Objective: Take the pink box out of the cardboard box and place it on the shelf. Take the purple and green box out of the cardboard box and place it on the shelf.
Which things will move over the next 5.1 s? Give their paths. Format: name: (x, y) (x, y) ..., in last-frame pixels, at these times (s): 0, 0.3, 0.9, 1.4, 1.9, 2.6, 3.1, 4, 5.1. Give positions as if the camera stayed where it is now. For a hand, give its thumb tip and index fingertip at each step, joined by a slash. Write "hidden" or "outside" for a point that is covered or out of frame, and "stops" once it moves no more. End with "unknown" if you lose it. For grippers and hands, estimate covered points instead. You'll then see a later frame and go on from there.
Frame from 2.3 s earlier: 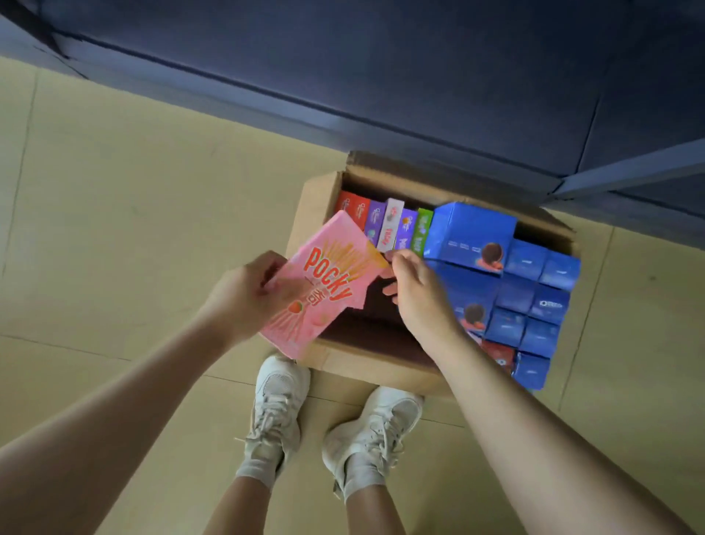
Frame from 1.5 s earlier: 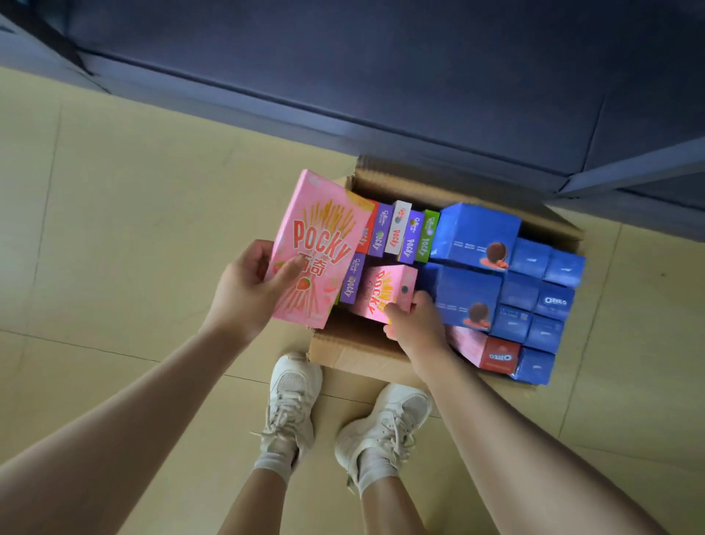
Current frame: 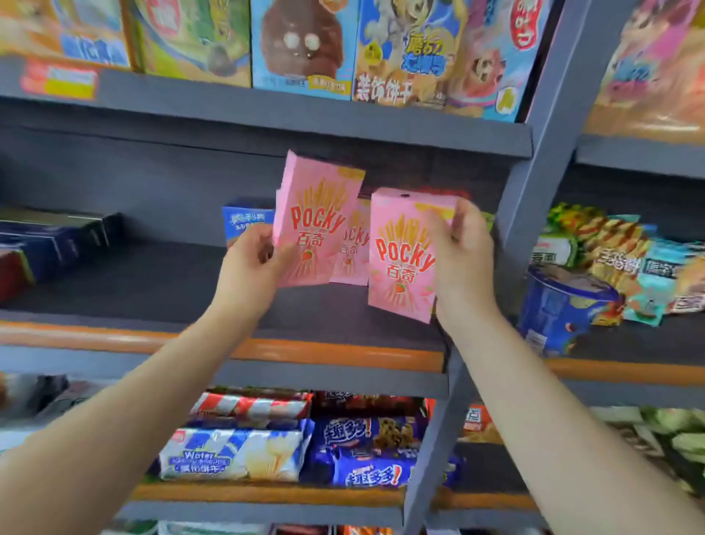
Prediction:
pink Pocky box: (316, 221) (303, 243) (303, 239) (300, 238) (271, 239) stops
pink Pocky box: (408, 256) (369, 262) (358, 249) (354, 243) (335, 244) stops
left hand: (297, 244)/(297, 238) (287, 257)/(288, 254) (283, 243)/(272, 252) (295, 245)/(277, 251) (221, 295)/(235, 290) outside outside outside outside
right hand: (425, 209)/(428, 205) (387, 221)/(392, 215) (360, 246)/(389, 214) (354, 247)/(373, 237) (313, 278)/(309, 271) outside outside outside outside

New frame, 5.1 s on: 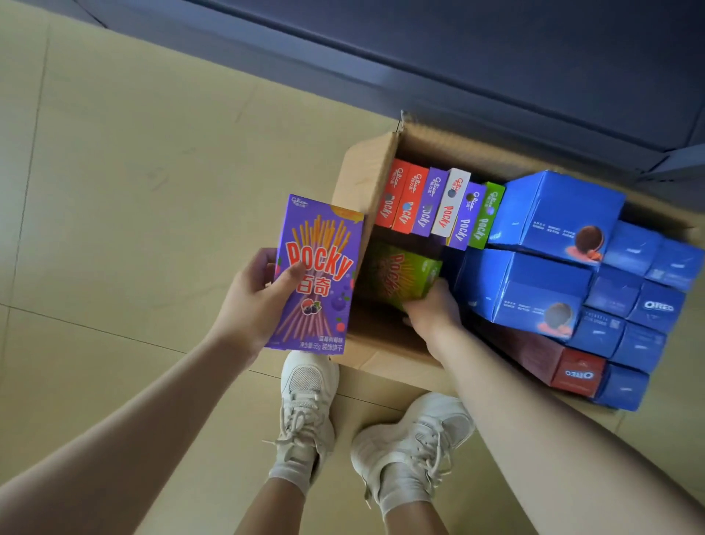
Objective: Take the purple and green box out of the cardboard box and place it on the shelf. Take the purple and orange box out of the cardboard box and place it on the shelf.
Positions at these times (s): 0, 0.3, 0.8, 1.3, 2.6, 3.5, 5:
purple Pocky box: (316, 276) (327, 265) hidden hidden hidden hidden hidden
green Pocky box: (402, 276) (424, 303) hidden hidden hidden hidden hidden
purple Pocky box: (430, 202) (430, 202) hidden hidden hidden hidden (428, 217)
left hand: (300, 259)/(299, 261) (306, 240)/(300, 239) unknown
right hand: (402, 298)/(418, 285) (453, 323)/(460, 303) unknown

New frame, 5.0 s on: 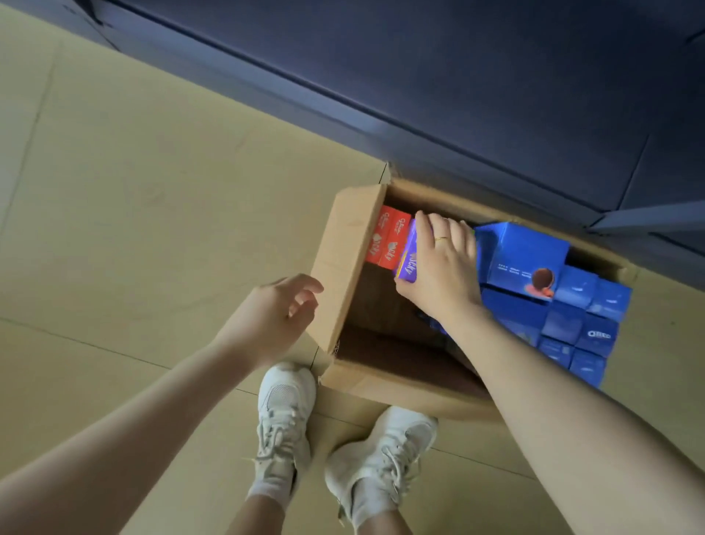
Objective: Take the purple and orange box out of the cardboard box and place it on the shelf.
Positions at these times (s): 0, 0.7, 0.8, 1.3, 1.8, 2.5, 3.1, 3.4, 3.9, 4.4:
purple Pocky box: (409, 254) (329, 345) (304, 324) (294, 321) hidden hidden hidden hidden hidden hidden
orange-red Pocky box: (394, 239) (394, 239) (394, 239) (394, 259) hidden hidden hidden hidden hidden hidden
left hand: (310, 298)/(326, 288) (336, 308)/(325, 307) (301, 293)/(297, 298) (280, 292)/(282, 295) unknown
right hand: (400, 275)/(422, 212) (404, 282)/(411, 249) (414, 255)/(425, 236) (382, 281)/(403, 216) unknown

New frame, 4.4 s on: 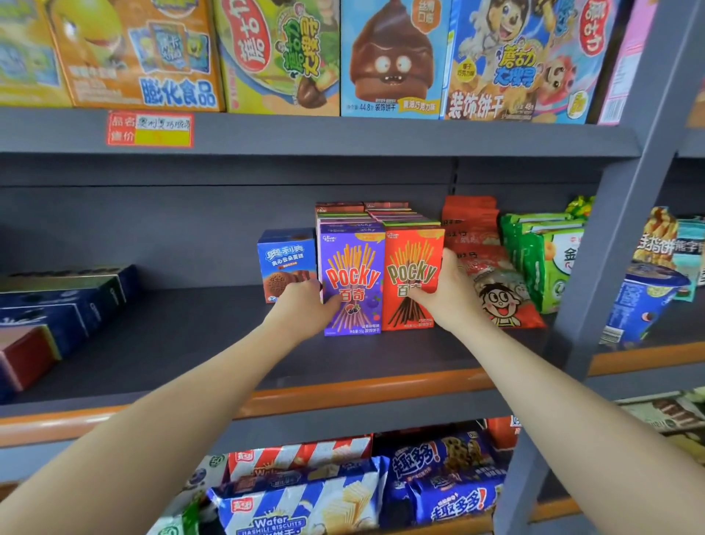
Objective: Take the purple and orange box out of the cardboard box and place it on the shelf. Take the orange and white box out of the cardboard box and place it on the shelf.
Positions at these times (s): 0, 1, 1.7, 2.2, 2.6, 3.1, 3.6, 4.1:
left hand: (337, 292)/(320, 298) outside outside outside outside outside outside outside
right hand: (406, 287)/(431, 254) outside outside outside outside outside outside outside

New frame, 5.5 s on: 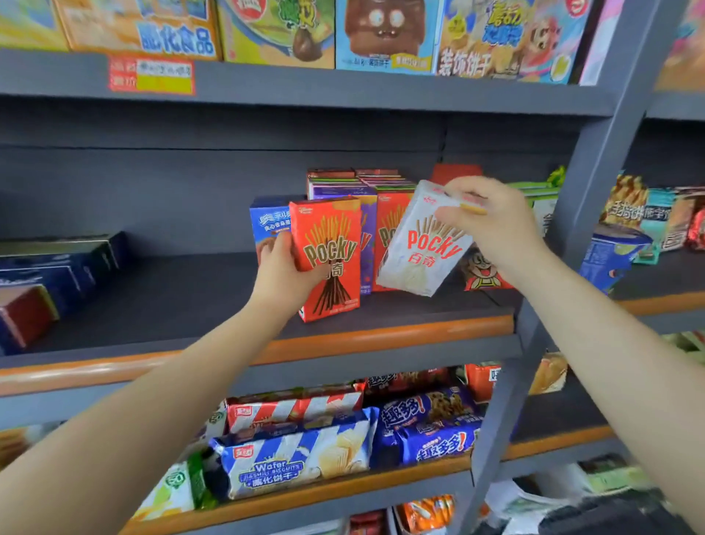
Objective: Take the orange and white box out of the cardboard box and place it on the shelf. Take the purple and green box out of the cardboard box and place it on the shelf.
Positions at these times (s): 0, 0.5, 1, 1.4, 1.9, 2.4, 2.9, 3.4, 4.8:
orange-red Pocky box: (328, 259) (334, 253) (345, 251) (345, 250) (348, 251) (362, 264) stops
white Pocky box: (430, 239) (413, 251) (404, 247) stops
left hand: (330, 266)/(310, 246) (327, 278)/(307, 249) (336, 279)/(319, 257) (351, 244)/(314, 202) (360, 220)/(345, 185) (341, 396)/(342, 379) outside outside outside
right hand: (434, 212)/(439, 191) (416, 250)/(420, 189) (395, 247)/(445, 192) (390, 243)/(413, 208) (412, 266)/(453, 206) (392, 446)/(387, 441) outside outside outside

